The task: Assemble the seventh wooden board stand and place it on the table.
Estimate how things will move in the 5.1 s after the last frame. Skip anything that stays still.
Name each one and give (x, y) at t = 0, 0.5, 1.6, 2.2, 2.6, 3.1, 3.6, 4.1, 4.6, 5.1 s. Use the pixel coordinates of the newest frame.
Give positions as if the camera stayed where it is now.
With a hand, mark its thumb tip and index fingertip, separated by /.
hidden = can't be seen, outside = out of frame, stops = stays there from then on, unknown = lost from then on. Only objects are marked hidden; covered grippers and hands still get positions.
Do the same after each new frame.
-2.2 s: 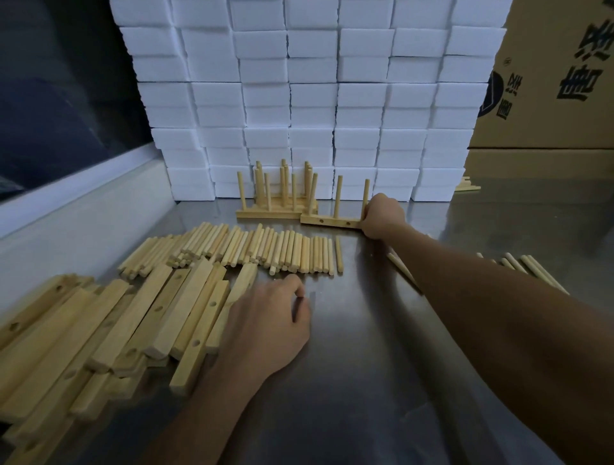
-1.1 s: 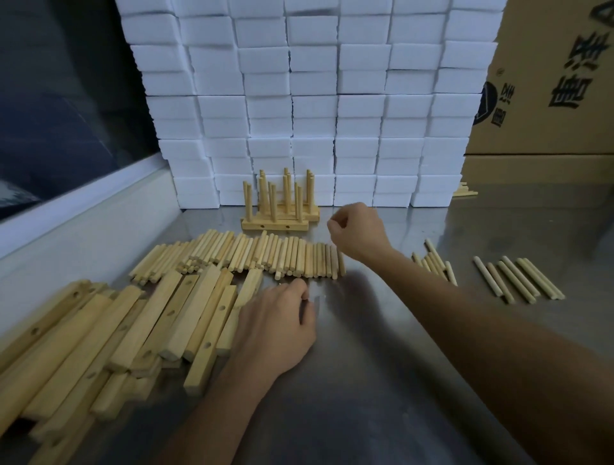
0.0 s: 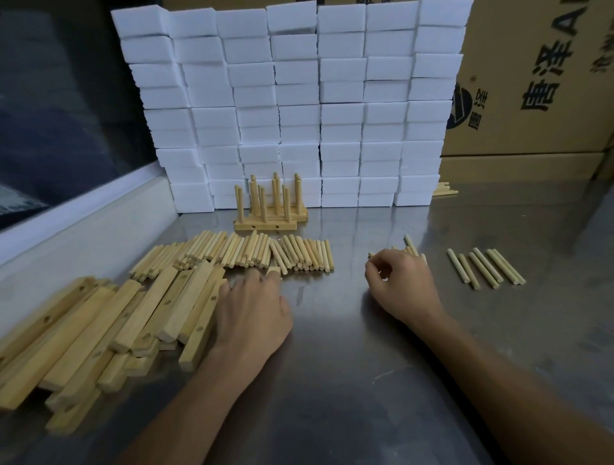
wooden bar with holes: hidden (275, 264) (271, 284) (272, 283) (283, 290) (272, 287) (282, 290) (292, 278) (297, 279) (301, 285)
short wooden dowel: hidden hidden (388, 252) (390, 249) (371, 246) (339, 260) (325, 262) (329, 265) (330, 269) (334, 272)
left hand: (279, 289)/(275, 281) (271, 282)/(269, 262) (273, 263)/(275, 271) (276, 263)/(278, 271) (293, 272)/(285, 278) (275, 277)/(291, 266) (291, 286)/(305, 253) (302, 283)/(310, 249) (304, 284)/(313, 249) (309, 289)/(315, 256)
right hand: (371, 263)/(369, 272) (384, 266)/(382, 269) (371, 240)/(385, 265) (379, 241)/(382, 250) (374, 249)/(370, 244) (331, 253)/(339, 281) (326, 265)/(318, 259) (331, 266)/(329, 279) (336, 264)/(328, 279) (338, 262)/(336, 294)

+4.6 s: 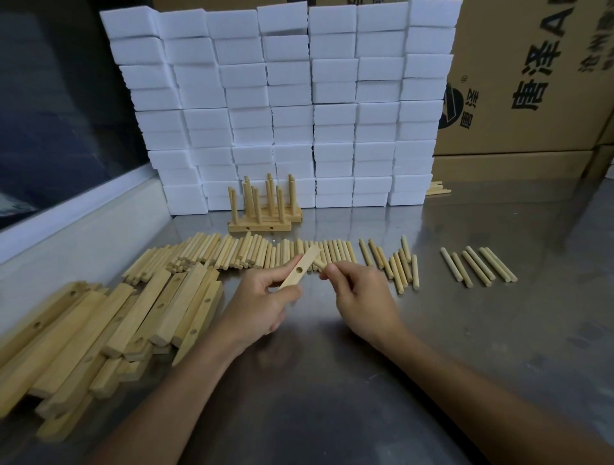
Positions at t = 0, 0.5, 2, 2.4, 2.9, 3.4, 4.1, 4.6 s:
wooden bar with holes: (291, 280) (295, 285) (265, 288) (261, 287) (262, 283) (263, 277) (272, 269) (283, 262)
short wooden dowel: (324, 269) (328, 272) (274, 227) (271, 229) (263, 225) (269, 221) (277, 213) (310, 218)
short wooden dowel: hidden hidden hidden hidden (377, 239) (374, 267) (358, 239) (307, 270)
left hand: (299, 285)/(307, 250) (303, 289)/(309, 257) (266, 266)/(281, 269) (269, 277)/(279, 273) (275, 277)/(278, 265) (269, 271)/(273, 268) (278, 275)/(287, 263) (287, 277)/(297, 263)
right hand: (330, 264)/(323, 279) (332, 262)/(330, 294) (357, 277)/(369, 282) (382, 280)/(380, 269) (375, 245)/(377, 270) (352, 248)/(380, 288) (359, 249)/(354, 247) (316, 278)/(310, 276)

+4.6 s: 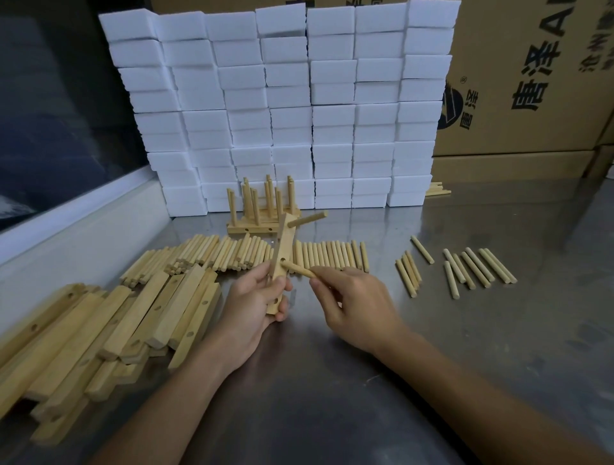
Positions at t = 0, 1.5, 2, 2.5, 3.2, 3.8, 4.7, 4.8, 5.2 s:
wooden bar with holes: (280, 264) (295, 264) (296, 265) (297, 260) (250, 276) (237, 275) (240, 278) stops
short wooden dowel: (307, 220) (343, 250) (344, 252) (345, 248) (271, 228) (238, 217) (245, 222) stops
short wooden dowel: (304, 271) (314, 277) (314, 278) (316, 275) (279, 256) (241, 242) (245, 245) stops
short wooden dowel: hidden hidden hidden hidden hidden hidden (351, 267) (344, 269) (339, 256)
left hand: (284, 279)/(294, 265) (291, 279)/(291, 256) (293, 281)/(295, 265) (291, 279)/(294, 262) (244, 252)/(266, 271) (229, 258)/(256, 267) (236, 261)/(262, 269) stops
right hand: (313, 280)/(307, 278) (316, 274)/(327, 302) (316, 274)/(327, 302) (321, 267)/(326, 291) (319, 263)/(330, 288) (379, 275)/(380, 265) (339, 262)/(346, 267) (334, 267)/(337, 267) (328, 257)/(331, 252)

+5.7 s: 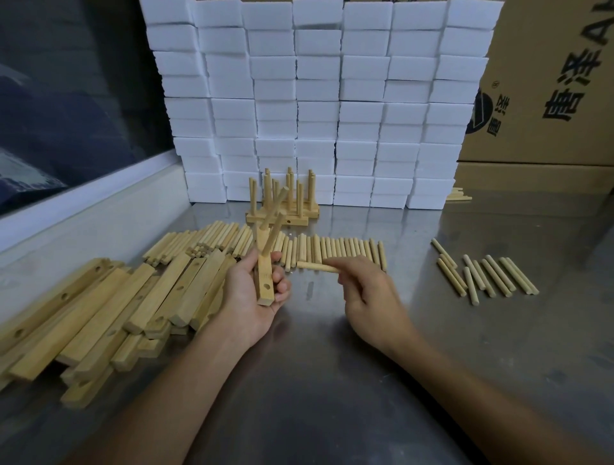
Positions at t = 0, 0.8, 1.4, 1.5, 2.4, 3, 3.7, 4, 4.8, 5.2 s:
wooden bar with holes: (265, 266) (279, 268) (286, 269) (289, 269) (294, 268) (300, 263) (301, 262) (320, 247) (274, 224) (275, 222)
short wooden dowel: (274, 207) (299, 217) (314, 222) (319, 224) (328, 226) (301, 211) (288, 212) (304, 202) (254, 202) (254, 200)
short wooden dowel: (273, 235) (297, 243) (311, 250) (317, 253) (322, 256) (327, 233) (325, 231) (340, 216) (280, 203) (278, 202)
short wooden dowel: (321, 268) (301, 289) (297, 292) (298, 294) (323, 283) (339, 275) (356, 249) (370, 230) (305, 202) (302, 202)
left hand: (259, 248)/(284, 258) (277, 249)/(298, 262) (284, 248)/(303, 262) (287, 248)/(305, 267) (293, 250)/(309, 266) (298, 255)/(311, 259) (306, 260)/(311, 258) (288, 267)/(289, 272) (296, 275)/(294, 275) (296, 275)/(294, 274)
right hand: (345, 275)/(325, 261) (305, 289)/(308, 286) (314, 290)/(316, 288) (320, 288)/(329, 289) (307, 295)/(318, 308) (329, 267)/(357, 273) (331, 276)/(331, 280) (349, 256)/(352, 262) (302, 226)/(308, 228) (302, 223)/(308, 221)

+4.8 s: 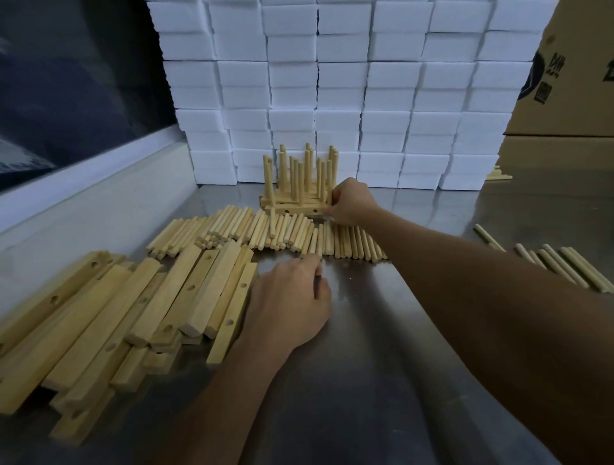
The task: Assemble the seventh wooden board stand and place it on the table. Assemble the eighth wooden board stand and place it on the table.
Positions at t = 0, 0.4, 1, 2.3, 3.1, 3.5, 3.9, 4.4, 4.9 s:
wooden bar with holes: (232, 314) (232, 314) (232, 314) (307, 257) (295, 270) (289, 265) (291, 263) (293, 266) (300, 268)
short wooden dowel: hidden hidden hidden hidden (430, 236) (398, 214) (424, 214) (439, 208) (433, 240)
left hand: (326, 270)/(323, 270) (326, 270)/(323, 268) (321, 268)/(315, 268) (316, 251)/(309, 223) (304, 243)/(307, 240) (283, 235)/(300, 239) (290, 236)/(302, 235) (299, 248)/(307, 241) (306, 251)/(312, 241)
right hand: (325, 211)/(332, 213) (325, 207)/(331, 205) (373, 239)/(374, 251) (377, 256)/(383, 248) (399, 257)/(408, 262) (414, 231)/(414, 232) (439, 225)/(438, 227) (442, 214)/(430, 236) (409, 220)/(430, 267)

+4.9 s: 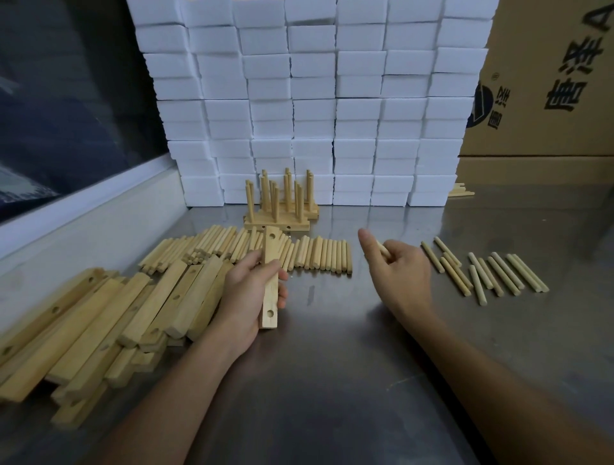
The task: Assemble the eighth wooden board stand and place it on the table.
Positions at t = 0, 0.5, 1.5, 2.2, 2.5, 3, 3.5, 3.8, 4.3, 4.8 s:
wooden bar with holes: (271, 277) (287, 280) (292, 277) (292, 278) (279, 280) (264, 274) (269, 279) (270, 280) (270, 280) (277, 274)
short wooden dowel: (384, 250) (325, 249) (329, 259) (341, 257) (304, 229) (266, 214) (270, 220) (272, 220) (272, 221) (284, 215)
short wooden dowel: hidden hidden hidden hidden hidden (367, 264) (359, 248) (385, 230) (392, 255) (339, 251)
left hand: (278, 263)/(284, 254) (300, 266)/(303, 241) (298, 281)/(308, 242) (300, 275)/(307, 246) (288, 266)/(293, 275) (266, 253)/(281, 251) (271, 257)/(286, 259) (272, 257)/(286, 258) (276, 274)/(286, 261) (283, 271)/(293, 256)
right hand: (362, 233)/(385, 273) (335, 255)/(335, 265) (333, 256)/(328, 275) (327, 246)/(329, 268) (326, 263)/(329, 260) (380, 268)/(384, 268) (377, 257)/(372, 246) (373, 248)/(378, 245) (385, 249)/(384, 242) (340, 248)/(339, 248)

